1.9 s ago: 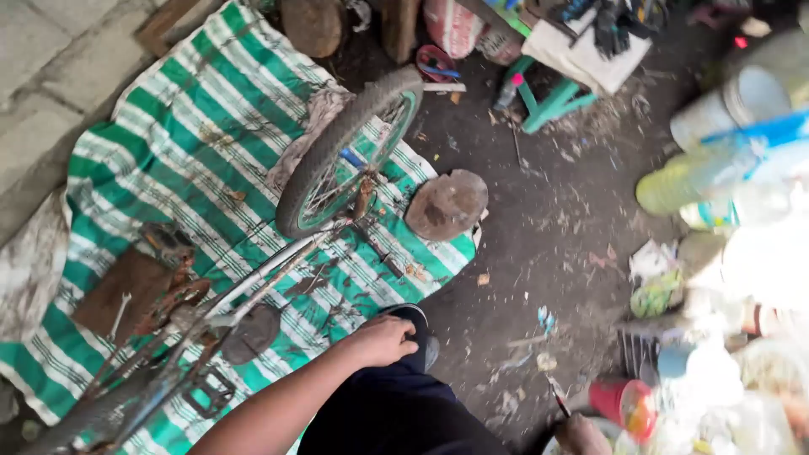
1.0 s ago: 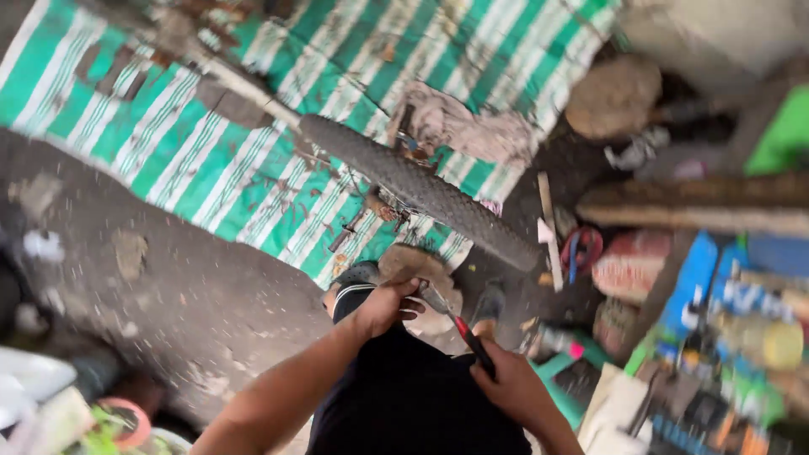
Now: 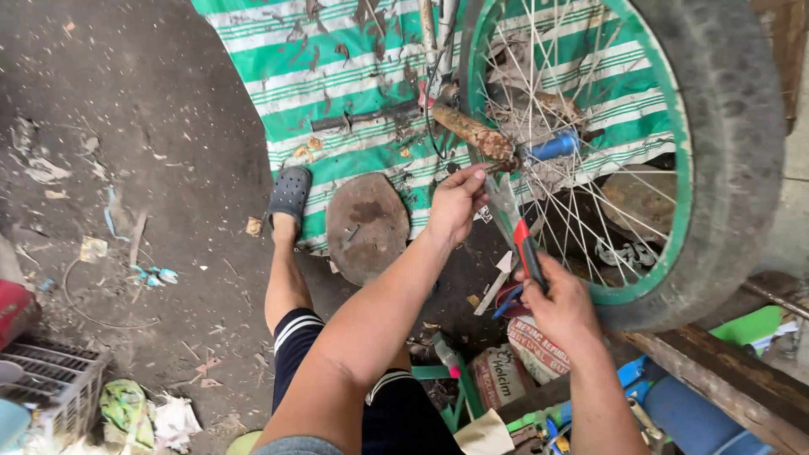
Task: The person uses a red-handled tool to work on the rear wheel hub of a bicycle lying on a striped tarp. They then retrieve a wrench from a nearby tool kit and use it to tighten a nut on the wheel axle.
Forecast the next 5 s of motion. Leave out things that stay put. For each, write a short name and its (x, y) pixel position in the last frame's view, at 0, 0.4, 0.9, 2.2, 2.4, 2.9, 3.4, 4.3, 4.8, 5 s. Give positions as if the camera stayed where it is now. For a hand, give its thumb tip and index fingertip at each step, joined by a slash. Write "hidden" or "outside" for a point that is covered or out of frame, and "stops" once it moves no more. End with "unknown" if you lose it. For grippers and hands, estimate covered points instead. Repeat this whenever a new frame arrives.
red-and-black-handled adjustable wrench: (523, 238) (524, 233) (514, 233) (532, 231) (529, 231) (537, 227) (540, 221) (552, 210) stops
left hand: (484, 172)/(485, 167) (484, 169)/(485, 164) (487, 162)/(489, 159) (496, 166)/(494, 170) (495, 165)/(493, 168) (494, 166)/(490, 172) (496, 168)/(493, 172) (502, 168)/(499, 172) stops
right hand: (530, 285)/(525, 258) (536, 279)/(530, 251) (517, 275)/(519, 252) (533, 274)/(530, 269) (531, 273)/(525, 277) (553, 290)/(556, 269) (569, 294)/(578, 247) (605, 289)/(592, 232) (607, 290)/(596, 234) (611, 292)/(600, 237)

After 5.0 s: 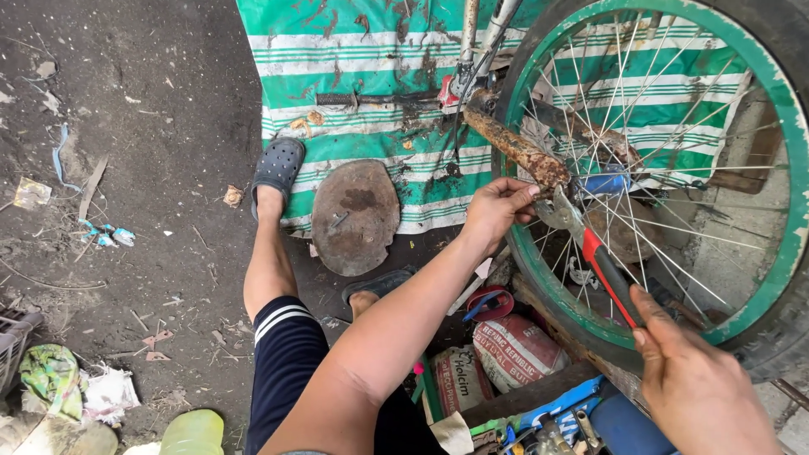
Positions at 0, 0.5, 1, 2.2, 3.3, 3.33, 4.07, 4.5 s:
red-and-black-handled adjustable wrench: (595, 250) (601, 247) (600, 247) (541, 267) (524, 250) (521, 252) (522, 253) (493, 266)
left hand: (537, 190)/(533, 190) (538, 189)/(533, 191) (539, 201)/(535, 185) (401, 248)/(401, 244) (290, 290)/(290, 293) (292, 291)/(293, 292) (288, 293)/(284, 294) (339, 261)/(331, 209)
right hand: (642, 340)/(637, 282) (650, 337)/(643, 277) (649, 338)/(641, 272) (545, 334)/(554, 302) (532, 321)/(527, 281) (528, 325)/(524, 285) (527, 325)/(524, 288) (505, 348)/(509, 302)

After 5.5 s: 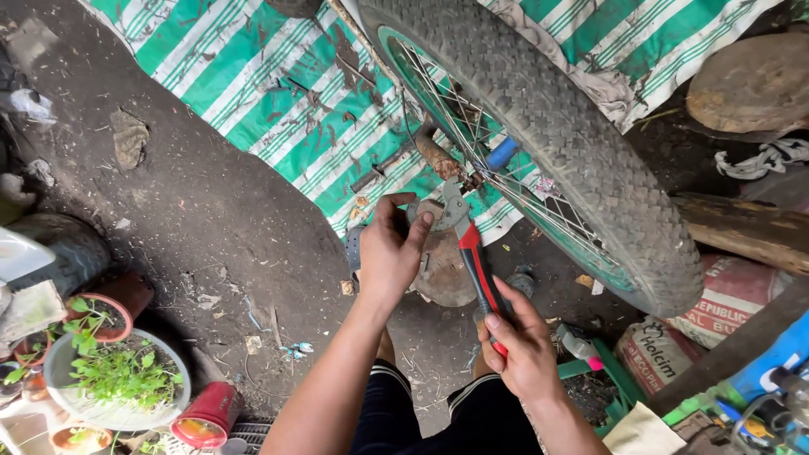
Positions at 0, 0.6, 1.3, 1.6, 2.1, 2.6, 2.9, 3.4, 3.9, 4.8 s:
left hand: (425, 215)/(414, 203) (416, 223)/(406, 209) (418, 226)/(407, 217) (426, 214)/(415, 204) (431, 217)/(416, 205) (431, 224)/(414, 218) (429, 218)/(413, 211) (433, 231)/(416, 222) (427, 224)/(413, 214) (432, 233)/(419, 226)
right hand: (493, 320)/(496, 280) (482, 332)/(483, 290) (492, 327)/(478, 295) (489, 319)/(473, 286) (492, 318)/(479, 279) (488, 323)/(471, 292) (484, 319)/(469, 282) (488, 329)/(473, 297) (487, 313)/(467, 279) (481, 320)/(461, 295)

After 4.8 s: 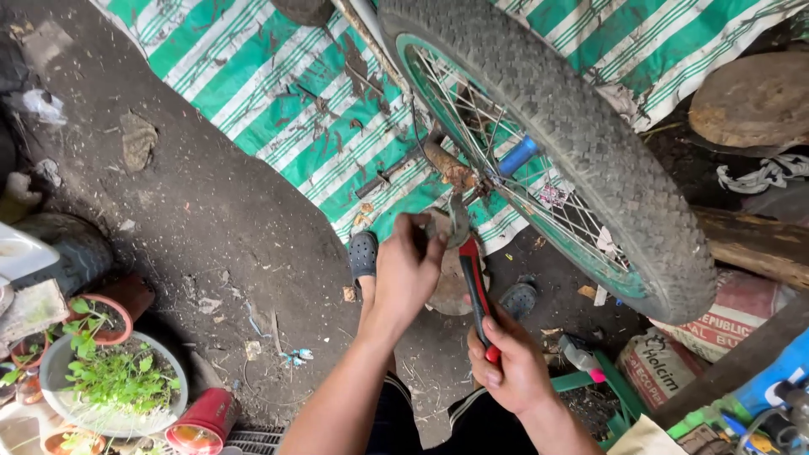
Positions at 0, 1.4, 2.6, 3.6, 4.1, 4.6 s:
red-and-black-handled adjustable wrench: (470, 264) (472, 267) (484, 267) (460, 273) (478, 268) (452, 276)
left hand: (441, 235)/(428, 229) (438, 237)/(426, 229) (457, 242)/(444, 228) (431, 243)/(423, 237) (444, 241)/(436, 228) (412, 243)/(408, 234)
right hand: (488, 323)/(468, 299) (487, 330)/(472, 296) (492, 335)/(474, 307) (472, 324)/(456, 308) (479, 334)/(464, 302) (465, 327)/(448, 310)

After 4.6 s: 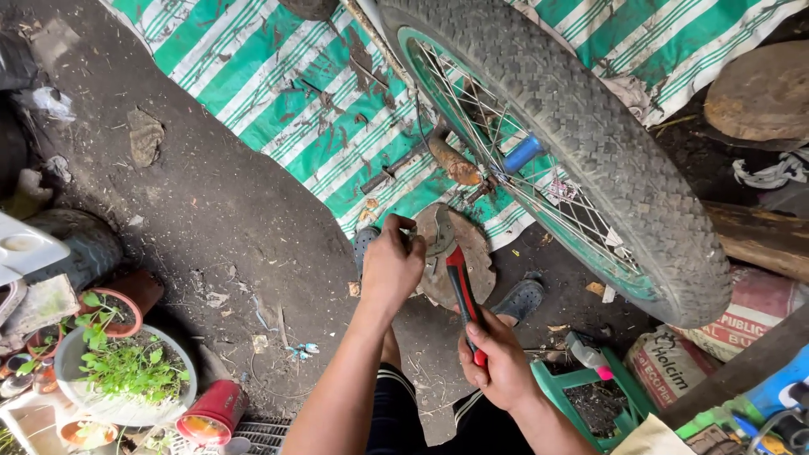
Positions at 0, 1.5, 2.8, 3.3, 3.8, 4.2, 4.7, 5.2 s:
red-and-black-handled adjustable wrench: (458, 273) (473, 260) (478, 256) (476, 258) (471, 255) (472, 255) (467, 255) (465, 255)
left hand: (417, 240)/(412, 231) (445, 239)/(434, 225) (466, 240)/(447, 213) (460, 236)/(445, 209) (457, 232)/(443, 209) (451, 235)/(439, 212) (442, 226)/(432, 209) (441, 223)/(428, 204)
right hand: (470, 325)/(453, 307) (487, 320)/(472, 296) (496, 317)/(470, 296) (491, 316)/(469, 294) (485, 315)/(462, 302) (489, 316)/(462, 305) (483, 315)/(458, 306) (475, 320)/(457, 311)

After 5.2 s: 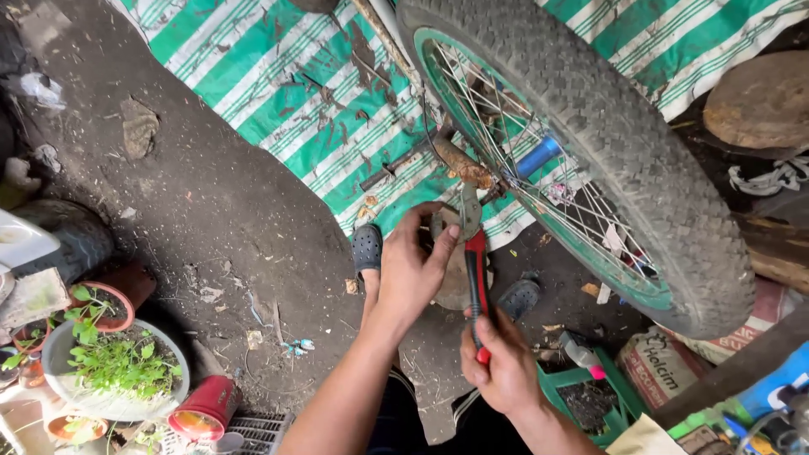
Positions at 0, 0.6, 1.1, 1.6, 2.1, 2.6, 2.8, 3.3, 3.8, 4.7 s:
red-and-black-handled adjustable wrench: (475, 259) (471, 263) (476, 263) (477, 260) (464, 259) (455, 250) (451, 252) (461, 259) (464, 251) (465, 265)
left hand: (454, 227)/(440, 207) (441, 216)/(420, 198) (434, 208)/(415, 198) (432, 219)/(429, 200) (440, 228)/(438, 214) (420, 222)/(423, 201) (412, 207)/(423, 191) (417, 219)/(434, 200) (437, 211)/(430, 205) (439, 193)/(431, 201)
right hand: (485, 324)/(466, 315) (487, 324)/(465, 321) (491, 325)/(473, 322) (488, 322)/(473, 320) (466, 317)/(464, 325) (451, 311)/(440, 306) (453, 313)/(440, 311) (460, 316)/(451, 316) (463, 311)/(452, 315) (483, 326)/(466, 323)

